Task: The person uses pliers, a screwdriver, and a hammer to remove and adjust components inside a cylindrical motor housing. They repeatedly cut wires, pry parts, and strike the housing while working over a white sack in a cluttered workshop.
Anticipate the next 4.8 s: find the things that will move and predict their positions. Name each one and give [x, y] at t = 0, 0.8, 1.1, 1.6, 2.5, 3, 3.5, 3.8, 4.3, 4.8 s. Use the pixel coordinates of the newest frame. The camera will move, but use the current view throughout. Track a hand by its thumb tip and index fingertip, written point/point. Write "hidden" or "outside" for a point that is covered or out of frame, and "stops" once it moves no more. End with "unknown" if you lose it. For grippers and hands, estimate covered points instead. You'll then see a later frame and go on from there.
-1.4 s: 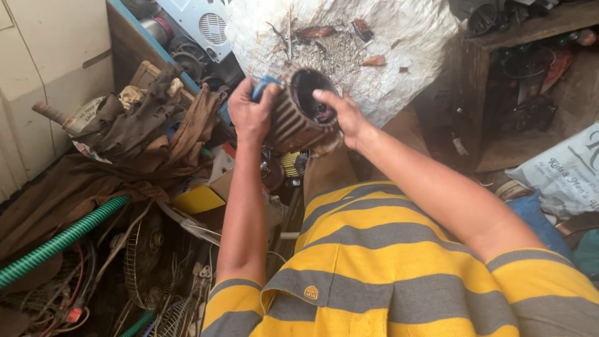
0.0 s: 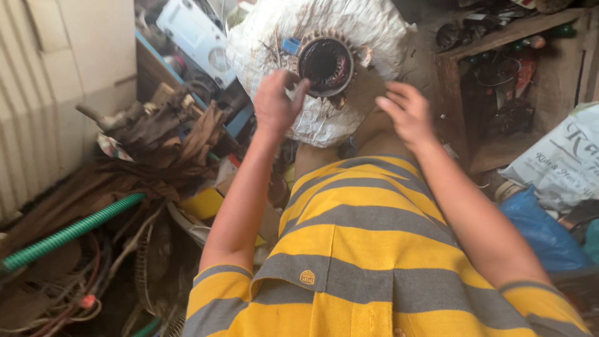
ribbed cylindrical motor housing: [326, 66] [319, 60] [322, 60] [327, 59] [323, 56] [318, 59] [313, 59] [323, 61] stops
green-handled screwdriver: hidden hidden hidden hidden [435, 119] outside outside hidden hidden hidden
left hand: [306, 83]/[295, 84] [344, 77]/[328, 58] [337, 75]/[324, 62] [350, 79]/[331, 46] [342, 61]/[280, 23] [332, 59]/[283, 25] [321, 67]/[257, 49] [330, 54]/[286, 38] [290, 48]/[253, 46] [293, 8]/[286, 19]
right hand: [382, 104]/[390, 86] [561, 197]/[566, 200] outside unknown

